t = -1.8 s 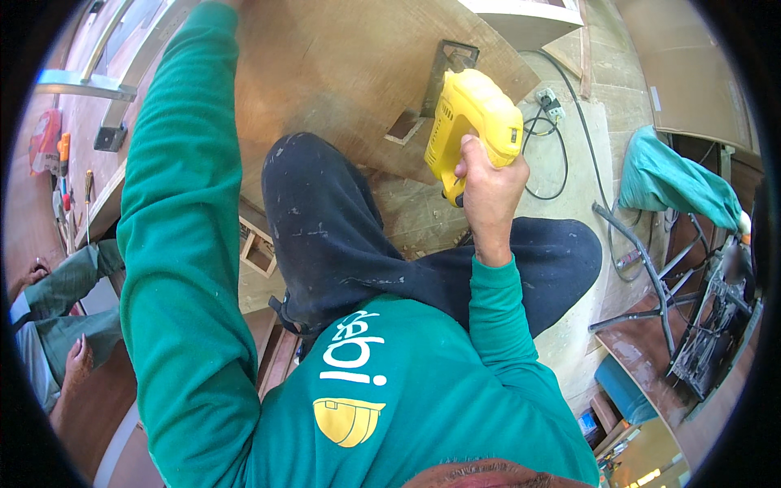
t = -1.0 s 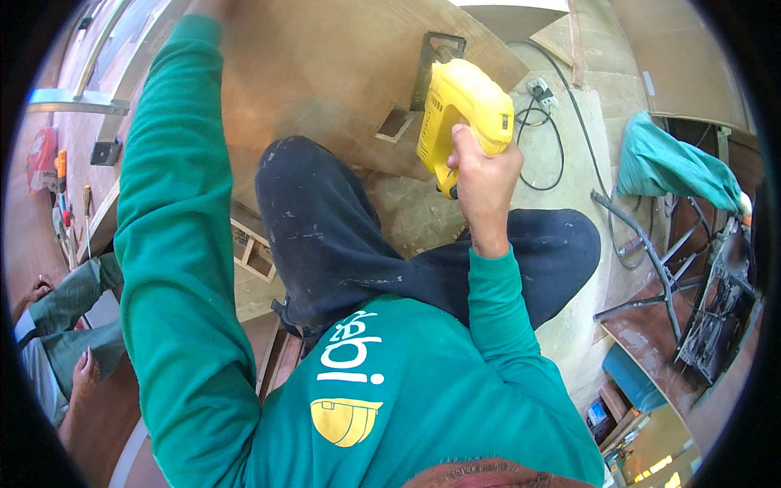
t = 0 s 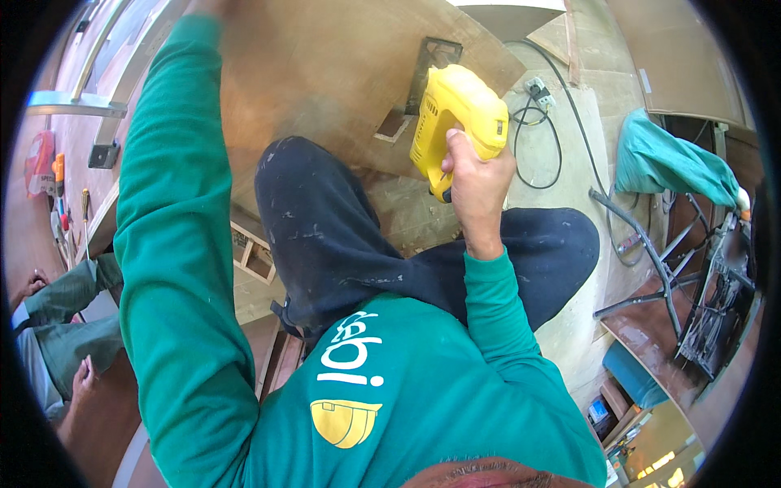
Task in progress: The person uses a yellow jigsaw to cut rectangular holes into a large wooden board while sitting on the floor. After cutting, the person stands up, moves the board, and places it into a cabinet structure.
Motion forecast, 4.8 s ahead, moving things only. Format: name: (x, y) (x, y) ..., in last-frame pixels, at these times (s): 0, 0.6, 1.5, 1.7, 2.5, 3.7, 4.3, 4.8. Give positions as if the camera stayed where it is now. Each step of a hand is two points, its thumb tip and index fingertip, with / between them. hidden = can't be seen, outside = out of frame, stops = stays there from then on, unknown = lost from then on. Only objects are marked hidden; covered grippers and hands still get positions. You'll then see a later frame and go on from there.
yellow jigsaw: (456, 118) (459, 116) (461, 110) (463, 110) (465, 108) stops
right hand: (456, 131)/(454, 130) (457, 126)/(458, 119) (459, 119)/(460, 113) stops

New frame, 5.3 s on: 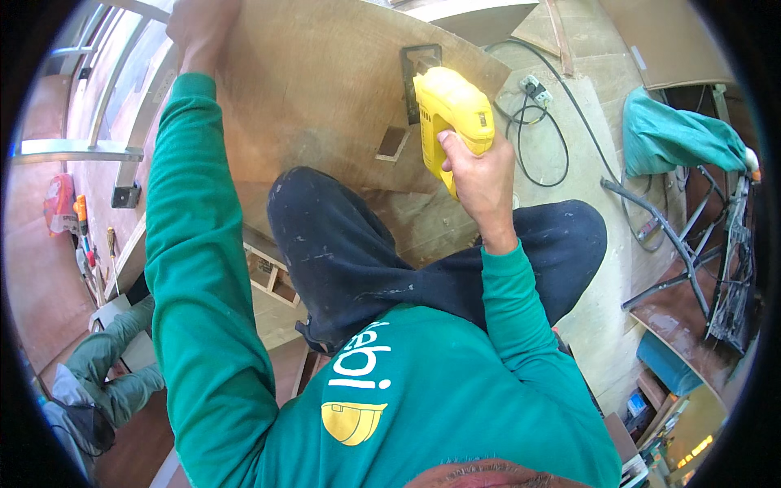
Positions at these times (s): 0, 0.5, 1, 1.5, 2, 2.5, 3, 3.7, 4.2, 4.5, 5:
yellow jigsaw: (450, 117) (449, 126) (578, 214) (619, 216) (618, 211) (588, 187) (562, 192) (579, 206) (546, 187) (432, 119) (347, 111)
plywood board with rectangular holes: (342, 98) (345, 100) (331, 92) (340, 97) (332, 64) (330, 74) (385, 82) (394, 104) (364, 42) (352, 46) (365, 43)
left hand: outside outside outside/(184, 8) (277, 23)/outside (236, 11)/(217, 35) (233, 138)/(259, 147) (283, 127)/(295, 134) outside outside outside outside
right hand: (447, 135)/(451, 125) (445, 155)/(452, 144) (580, 245)/(576, 231) (622, 234)/(620, 219) (615, 229)/(613, 217) (598, 214)/(598, 196) (568, 220)/(565, 200) (576, 234)/(574, 214) (540, 239)/(538, 213) (434, 176)/(435, 145) (349, 160)/(361, 146)

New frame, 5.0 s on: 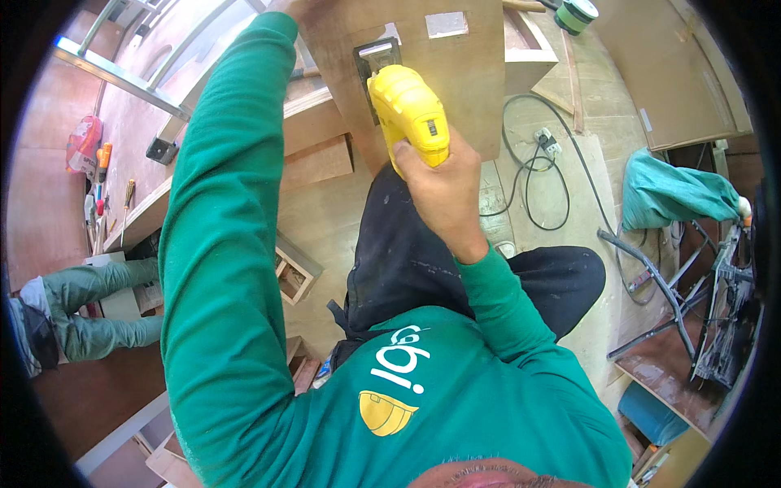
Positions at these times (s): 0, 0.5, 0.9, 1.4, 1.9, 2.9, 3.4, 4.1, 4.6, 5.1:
yellow jigsaw: (406, 110) (375, 105) (388, 108) (388, 103) (374, 99) (367, 91) stops
right hand: (401, 145)/(410, 139) (371, 141)/(384, 135) (384, 142)/(393, 129) (381, 135)/(390, 119) (367, 129)/(374, 116) (362, 126)/(373, 119) (364, 129)/(375, 119) stops

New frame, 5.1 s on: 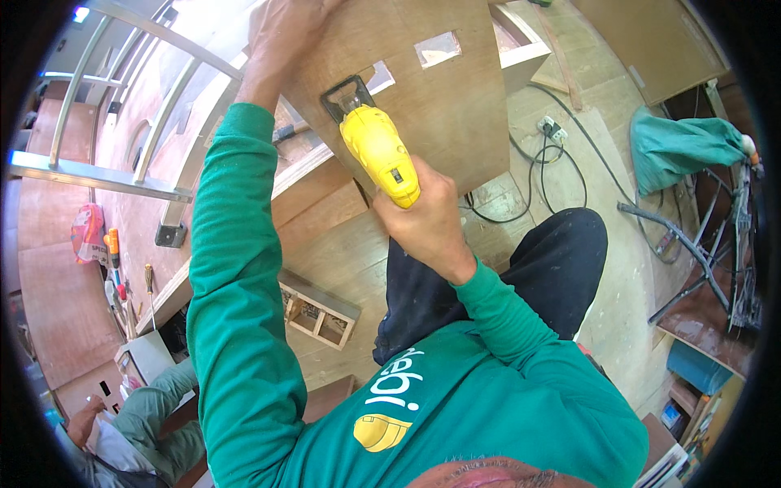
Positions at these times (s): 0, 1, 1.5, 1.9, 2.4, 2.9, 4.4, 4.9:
right hand: (381, 193)/(395, 181) (379, 188)/(392, 175) (379, 186)/(391, 171) (380, 185)/(390, 173) (380, 182)/(393, 174) (381, 179)/(391, 171) (387, 173)/(390, 159) (385, 172)/(389, 155)

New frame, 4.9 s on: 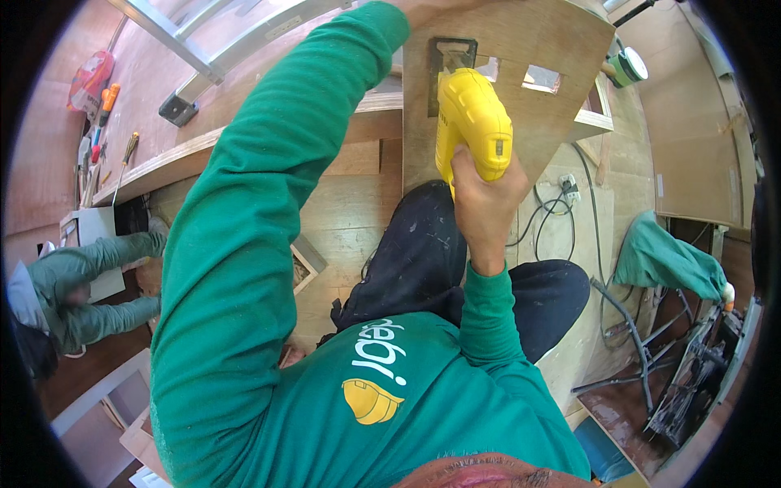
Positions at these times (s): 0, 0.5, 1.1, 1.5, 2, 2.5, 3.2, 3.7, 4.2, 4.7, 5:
yellow jigsaw: (471, 118) (469, 116) (470, 111) (471, 107) (471, 117) (540, 218) (629, 315) (610, 282) (596, 278) stops
plywood board with rectangular holes: (494, 98) (493, 102) (493, 95) (495, 95) (492, 96) (486, 97) (473, 114) (469, 135) (459, 138) (454, 134) (454, 130)
left hand: outside outside outside outside outside outside (512, 17)/(469, 6) (485, 58)/(455, 39) (422, 111)/(374, 56) (414, 110)/(371, 60) (406, 109)/(375, 60)
right hand: (460, 150)/(469, 138) (457, 149)/(467, 139) (457, 147)/(470, 140) (457, 146)/(471, 141) (457, 155)/(468, 151) (520, 266)/(534, 251) (626, 342)/(638, 316) (606, 299)/(609, 280) (597, 287)/(597, 277) stops

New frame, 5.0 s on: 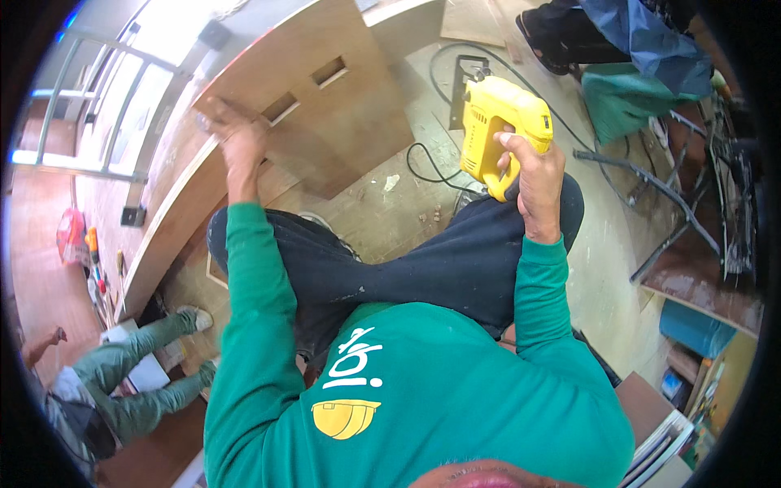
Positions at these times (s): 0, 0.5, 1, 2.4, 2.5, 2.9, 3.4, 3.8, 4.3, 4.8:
yellow jigsaw: (499, 126) (464, 124) (437, 167) (403, 186) (401, 186) (406, 189) (404, 186) (402, 186) (401, 184) (367, 150)
plywood board with rectangular holes: (315, 104) (316, 86) stops
black power plug with cord: (479, 81) (479, 81) (479, 81) (475, 123) (475, 124) (472, 129) (476, 126) (474, 118) (485, 116) (644, 142)
white power strip: (486, 82) (486, 82) (486, 82) (474, 112) (478, 115) (473, 117) (472, 111) (464, 104) (468, 96) (494, 48)
left hand: (259, 117)/(214, 102) (472, 175)/(455, 147) (436, 161)/(438, 178) (399, 190)/(403, 198) (399, 191)/(400, 199) (404, 192)/(406, 201) (407, 193)/(402, 196) (407, 190)/(398, 197) (408, 186)/(398, 195) (354, 149)/(362, 158)
right hand: (508, 137)/(505, 128) (462, 146)/(468, 143) (415, 198)/(429, 184) (470, 128)/(482, 140) (472, 129)/(480, 141) (464, 137)/(470, 144) (472, 139)/(478, 140) (476, 123)/(481, 124) (487, 122)/(493, 120) (632, 153)/(643, 151)

